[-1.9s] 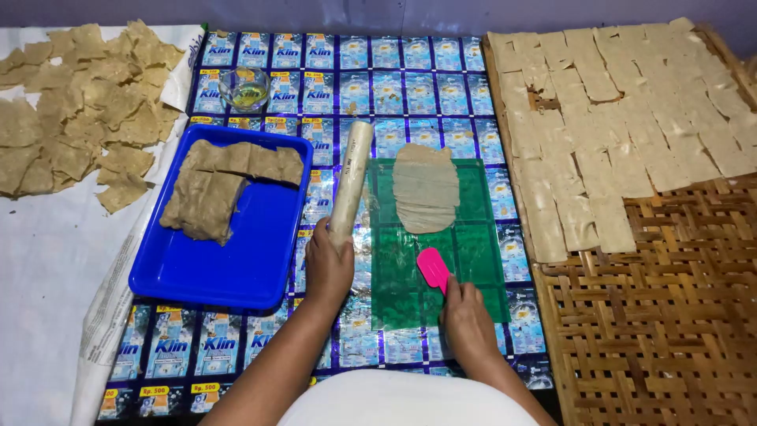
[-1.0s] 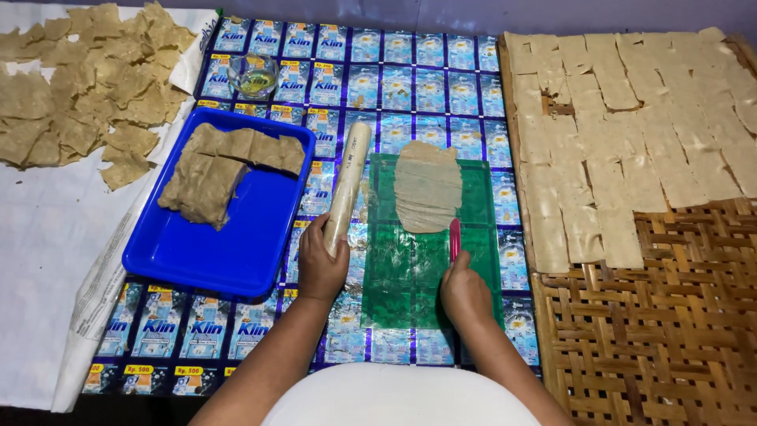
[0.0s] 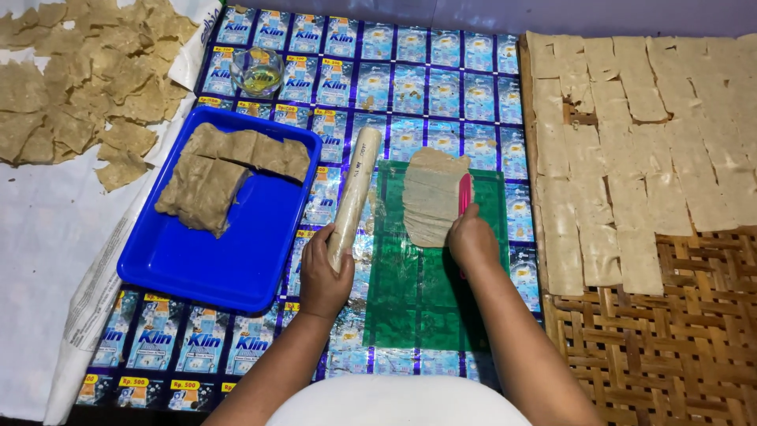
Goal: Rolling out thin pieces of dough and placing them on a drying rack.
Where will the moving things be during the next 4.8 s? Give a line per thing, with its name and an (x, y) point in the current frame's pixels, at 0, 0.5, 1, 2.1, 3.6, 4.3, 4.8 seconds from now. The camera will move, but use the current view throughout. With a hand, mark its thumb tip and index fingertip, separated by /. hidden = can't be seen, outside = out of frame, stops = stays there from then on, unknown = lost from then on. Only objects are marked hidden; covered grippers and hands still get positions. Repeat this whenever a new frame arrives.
pink plastic spatula: (465, 206) (465, 197) (433, 272) (433, 221) (502, 179) (476, 179) (498, 232)
right hand: (462, 219)/(467, 218) (465, 209)/(471, 208) (431, 290)/(438, 286) (430, 236)/(438, 232) (513, 183)/(509, 187) (483, 186)/(483, 188) (507, 237)/(505, 238)

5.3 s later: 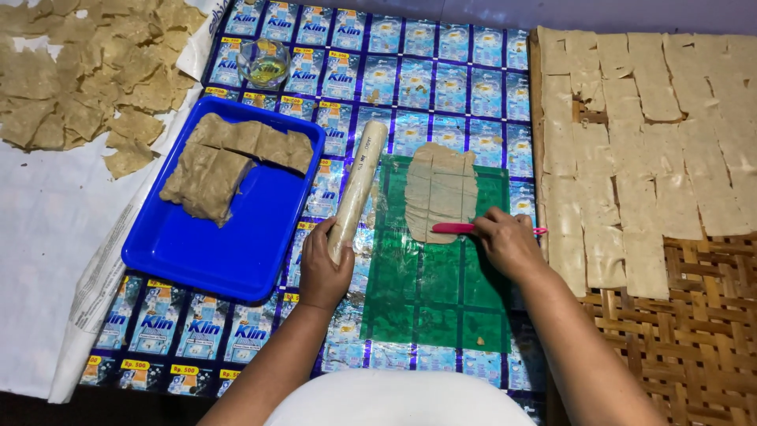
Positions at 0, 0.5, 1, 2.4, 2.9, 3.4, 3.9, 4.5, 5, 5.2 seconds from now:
cream rolling pin: (357, 189) (357, 191) (357, 191) (366, 192) (373, 208) stops
pink plastic spatula: (473, 230) (464, 255) (493, 234) (475, 209) (470, 220) (511, 240) (513, 243) (508, 253) stops
rectangular dough piece: hidden hidden hidden (455, 196) (447, 217) (440, 222) (425, 235) (527, 269) (628, 304) (655, 310)
left hand: (347, 244)/(335, 221) (347, 245)/(335, 221) (347, 245)/(337, 221) (358, 251)/(348, 228) (412, 180)/(430, 194) (400, 199)/(423, 204) (404, 209)/(418, 216) (587, 244)/(569, 270) (665, 289)/(663, 289) (685, 290)/(683, 289)
right hand: (481, 236)/(478, 236) (474, 268)/(468, 260) (498, 248)/(488, 229) (482, 212)/(481, 214) (477, 233)/(476, 225) (503, 258)/(526, 239) (506, 259)/(527, 247) (597, 287)/(563, 267) (681, 335)/(683, 322) (723, 345)/(722, 332)

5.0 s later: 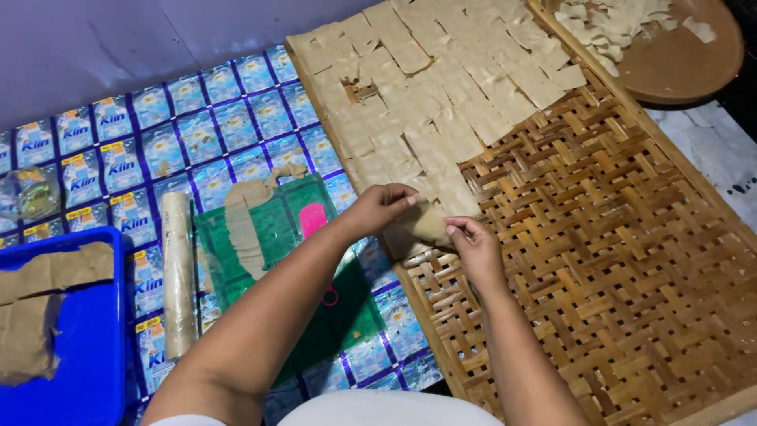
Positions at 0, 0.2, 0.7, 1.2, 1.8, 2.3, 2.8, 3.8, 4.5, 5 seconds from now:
pink plastic spatula: (317, 234) (317, 234) (317, 234) (317, 234) (317, 234) (317, 234) (302, 227) (250, 207) (296, 174) (276, 189)
rounded dough sheet: (242, 219) (242, 219) (242, 219) (242, 219) (242, 219) (242, 219) (242, 219) (242, 181) (240, 186) (230, 199)
rectangular dough piece: (428, 225) (455, 216) (478, 198) (491, 188) (490, 187) (474, 172) stops
left hand: (417, 204)/(421, 204) (444, 193)/(447, 192) (480, 165)/(484, 162) (487, 154)/(491, 151) (477, 151)/(479, 149) (355, 242)/(355, 215) (205, 308)/(190, 292) (207, 315)/(188, 295) (224, 196)/(216, 182) (229, 219)/(233, 204)
right hand: (449, 231)/(445, 220) (480, 221)/(475, 211) (517, 202)/(511, 192) (527, 195)/(522, 183) (521, 206)/(525, 190) (423, 229)/(426, 232) (311, 251)/(309, 231) (261, 207)/(258, 213) (308, 177)/(307, 181) (300, 192)/(288, 188)

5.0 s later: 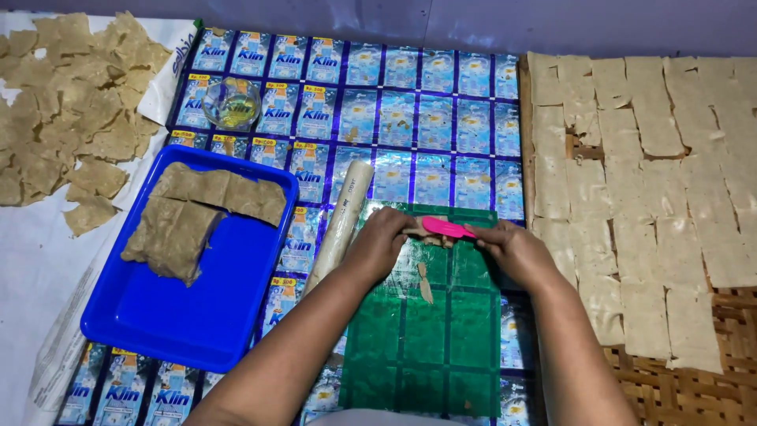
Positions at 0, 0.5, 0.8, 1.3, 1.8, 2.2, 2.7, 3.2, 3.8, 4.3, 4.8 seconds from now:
cream rolling pin: (337, 231) (337, 231) (337, 231) (340, 227) (402, 238) (414, 235) (420, 238) (421, 230) (418, 224) (416, 263) (415, 266)
pink plastic spatula: (462, 232) (451, 247) (445, 255) (413, 353) (408, 379) stops
rounded dough sheet: (431, 234) (424, 236) (423, 244) (429, 264) stops
left hand: (403, 238)/(415, 226) (403, 250)/(407, 216) (406, 265)/(417, 228) (355, 253)/(330, 216) (398, 256)/(415, 217) (432, 238)/(422, 210) (419, 229)/(409, 196) (415, 215)/(404, 186) (410, 207)/(400, 185) (403, 277)/(408, 240) (401, 258)/(391, 222)
right hand: (483, 247)/(471, 234) (456, 280)/(454, 246) (449, 301)/(446, 255) (430, 375)/(408, 345) (456, 220)/(459, 201) (453, 225)/(461, 202) (450, 235)/(475, 205) (450, 222)/(469, 194) (445, 213)/(465, 186) (449, 285)/(468, 245) (448, 269)/(477, 234)

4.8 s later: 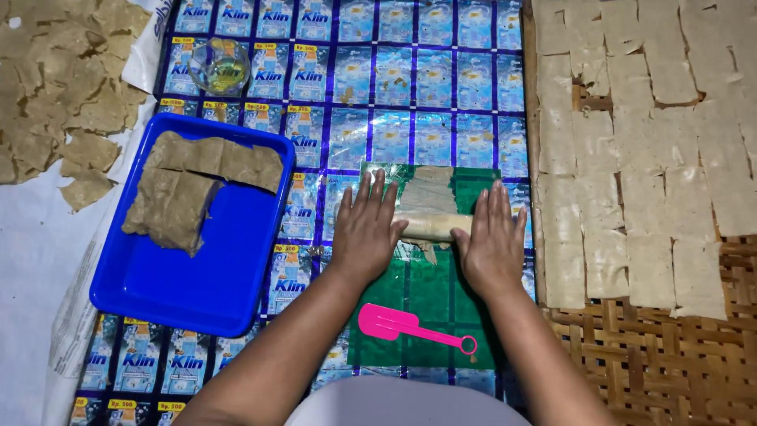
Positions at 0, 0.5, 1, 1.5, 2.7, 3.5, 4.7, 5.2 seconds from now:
cream rolling pin: (420, 226) (420, 215) (417, 244) (416, 246) (419, 193) (419, 192) (413, 226) (404, 262)
left hand: (405, 218)/(394, 183) (399, 200)/(389, 166) (391, 240)/(387, 203) (388, 247)/(384, 211) (396, 158)/(381, 134) (397, 162)/(385, 139) (386, 206)/(382, 178) (368, 285)/(368, 249)
right hand: (453, 229)/(483, 192) (457, 203)/(474, 188) (455, 244)/(481, 209) (453, 250)/(479, 215) (449, 168)/(466, 141) (450, 168)/(470, 142) (454, 202)/(463, 176) (444, 289)/(461, 252)

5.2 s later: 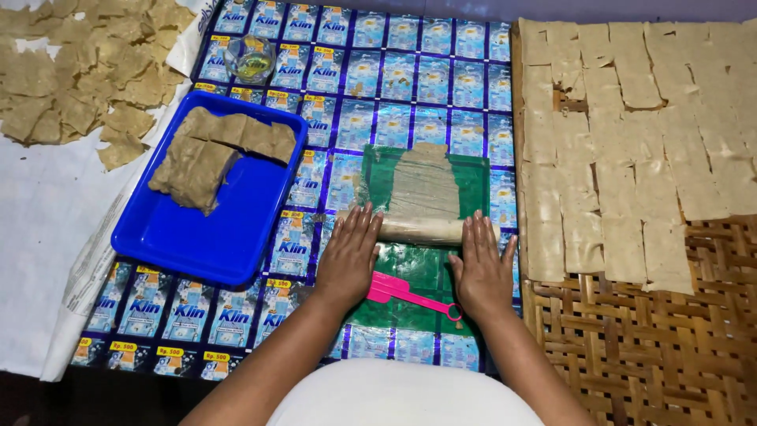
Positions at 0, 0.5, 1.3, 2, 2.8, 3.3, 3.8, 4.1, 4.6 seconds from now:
cream rolling pin: (414, 228) (417, 200) (419, 187) (406, 204) (330, 157) stops
pink plastic spatula: (408, 296) (408, 296) (408, 296) (399, 294) (494, 171) (483, 164) (453, 160) (434, 161) (504, 222)
left hand: (380, 247)/(381, 214) (398, 181)/(388, 155) (402, 157)/(390, 129) (377, 230)/(364, 206) (340, 207)/(320, 181) stops
right hand: (450, 256)/(467, 220) (447, 188)/(471, 160) (448, 163)/(466, 133) (400, 304)/(406, 277) (500, 176)/(501, 178) (490, 168)/(490, 169) (461, 169)/(458, 166) (438, 168)/(438, 166) (509, 230)/(509, 228)

